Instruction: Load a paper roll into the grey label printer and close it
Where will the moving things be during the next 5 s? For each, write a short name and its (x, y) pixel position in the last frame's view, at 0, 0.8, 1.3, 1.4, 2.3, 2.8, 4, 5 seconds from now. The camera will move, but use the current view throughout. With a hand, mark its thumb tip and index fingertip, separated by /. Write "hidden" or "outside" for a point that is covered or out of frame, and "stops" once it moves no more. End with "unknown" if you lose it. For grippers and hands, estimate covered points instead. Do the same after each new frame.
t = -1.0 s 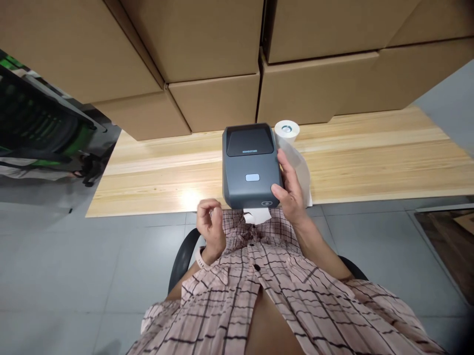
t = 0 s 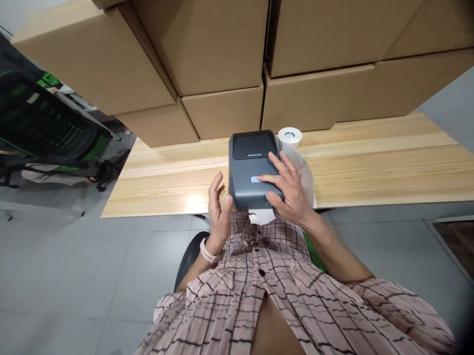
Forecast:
grey label printer: (255, 171) (254, 150) (254, 145) (253, 145) (253, 144) stops
large white paper roll: (290, 139) (290, 139) (290, 139) (290, 139) (290, 139) (289, 143) (250, 165) (253, 163)
small white paper roll: hidden (254, 173) (254, 172) (254, 172) (307, 157) stops
left hand: (227, 197)/(223, 180) (240, 165)/(233, 153) (240, 167)/(231, 148) (237, 168)/(226, 142) (232, 169)/(235, 151) (232, 169)/(234, 148) (231, 168)/(235, 151) (232, 168)/(236, 153)
right hand: (263, 193)/(255, 181) (296, 23)/(292, 9) (248, 170)/(243, 171) (250, 174)/(240, 171) (308, 161)/(312, 153) (288, 152)/(282, 132) (241, 175)/(240, 161) (246, 214)/(238, 196)

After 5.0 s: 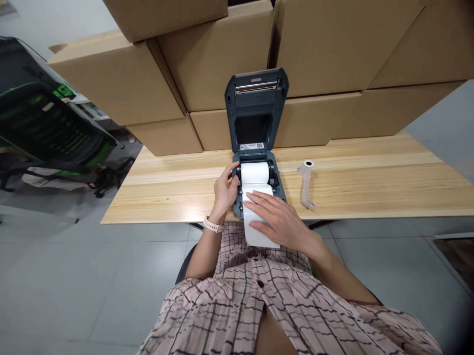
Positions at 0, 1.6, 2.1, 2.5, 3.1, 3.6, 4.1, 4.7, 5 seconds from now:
grey label printer: (256, 153) (255, 155) (258, 177) (258, 180) (258, 181) (257, 179) (258, 184) stops
left hand: (235, 177)/(240, 163) (254, 208)/(229, 183) (251, 217)/(225, 187) (242, 193)/(224, 176) (246, 196)/(234, 179) (253, 229)/(247, 229) unknown
right hand: (249, 222)/(241, 204) (303, 61)/(288, 59) (288, 185)/(271, 175) (280, 198)/(275, 193) (277, 200)/(284, 174) (277, 193)/(283, 168) (268, 198)/(260, 188) (282, 204)/(282, 180) (286, 205)/(285, 183)

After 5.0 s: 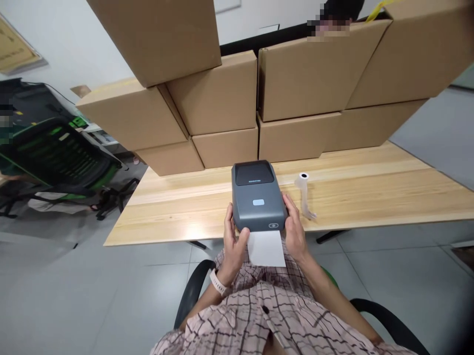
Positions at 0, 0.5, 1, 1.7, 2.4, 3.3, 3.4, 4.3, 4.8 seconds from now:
grey label printer: (257, 196) (258, 187) (254, 171) (255, 167) (255, 173) (254, 171) stops
large white paper roll: (255, 187) (255, 187) (255, 187) (254, 189) (299, 165) (284, 169) stops
small white paper roll: (304, 180) (304, 180) (304, 180) (304, 180) hidden (304, 181) (303, 180) (256, 195) (256, 196)
left hand: (247, 226)/(231, 204) (229, 215)/(229, 192) (240, 189)/(230, 173) (238, 196)/(235, 180) stops
right hand: (287, 217)/(284, 195) (296, 209)/(284, 178) (270, 111)/(264, 104) (248, 201)/(242, 184) (296, 172)/(284, 148) (304, 185)/(296, 175) (303, 184)/(297, 178) (253, 201)/(242, 193) (259, 220)/(249, 213)

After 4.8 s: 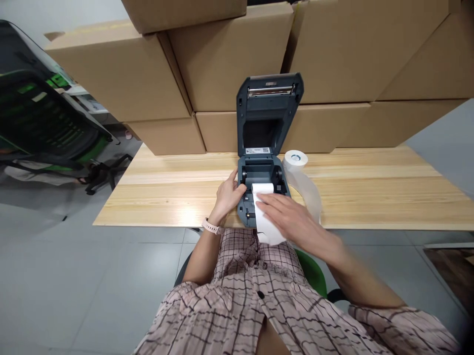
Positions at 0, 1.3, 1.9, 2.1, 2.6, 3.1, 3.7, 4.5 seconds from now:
grey label printer: (263, 158) (263, 156) (266, 164) (269, 171) (266, 188) stops
left hand: (242, 186)/(239, 168) (257, 194)/(237, 169) (263, 216)/(233, 183) (263, 216)/(231, 182) (248, 204)/(223, 178) (259, 206)/(243, 181) (280, 231)/(278, 245) (264, 223)/(233, 192)
right hand: (263, 215)/(253, 206) (269, 238)/(255, 217) (326, 76)/(291, 78) (323, 128)/(296, 105) (291, 215)/(276, 206) (283, 209)/(296, 183) (286, 211)/(294, 181) (289, 216)/(279, 188)

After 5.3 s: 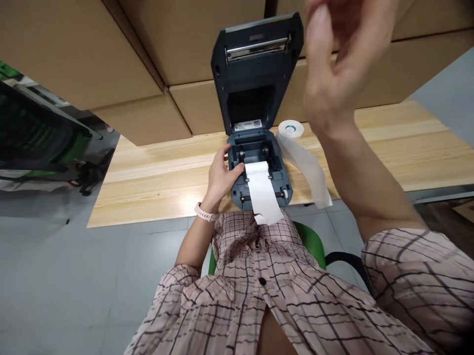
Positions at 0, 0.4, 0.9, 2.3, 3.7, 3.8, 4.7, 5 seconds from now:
grey label printer: (255, 138) (254, 133) (254, 134) (253, 133) (253, 134) (253, 134) (254, 135) (259, 153)
large white paper roll: (290, 133) (290, 133) (290, 133) (310, 104) (254, 159) stops
small white paper roll: (256, 169) (256, 169) (408, 145) hidden (309, 142) stops
left hand: (242, 163)/(233, 144) (241, 165)/(233, 139) (234, 165)/(234, 142) (234, 165)/(228, 136) (236, 163)/(233, 144) (236, 162)/(232, 144) (254, 199)/(223, 174) (255, 208)/(217, 179)
right hand: (294, 28)/(275, 28) (250, 167)/(241, 168) (414, 132)/(384, 115) (296, 101)/(285, 94) (249, 211)/(240, 189) (249, 213)/(239, 189) unknown

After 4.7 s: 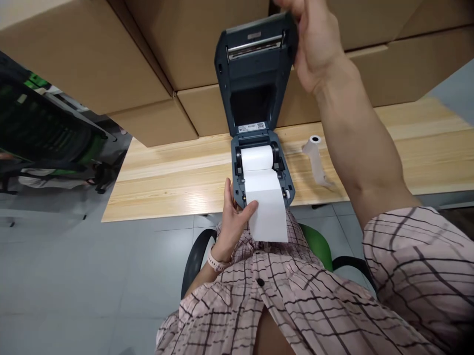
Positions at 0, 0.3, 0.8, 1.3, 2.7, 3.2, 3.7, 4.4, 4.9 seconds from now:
grey label printer: (257, 136) (261, 154) (262, 164) (261, 164) (258, 162) (259, 164) (261, 167) (263, 163) (258, 137)
left hand: (256, 199)/(227, 175) (257, 207)/(221, 179) (242, 182)/(222, 161) (247, 189)/(238, 168) (266, 197)/(262, 178) (255, 195)/(260, 177) (239, 198)/(229, 175) (225, 199)/(229, 167) (240, 163)/(233, 145)

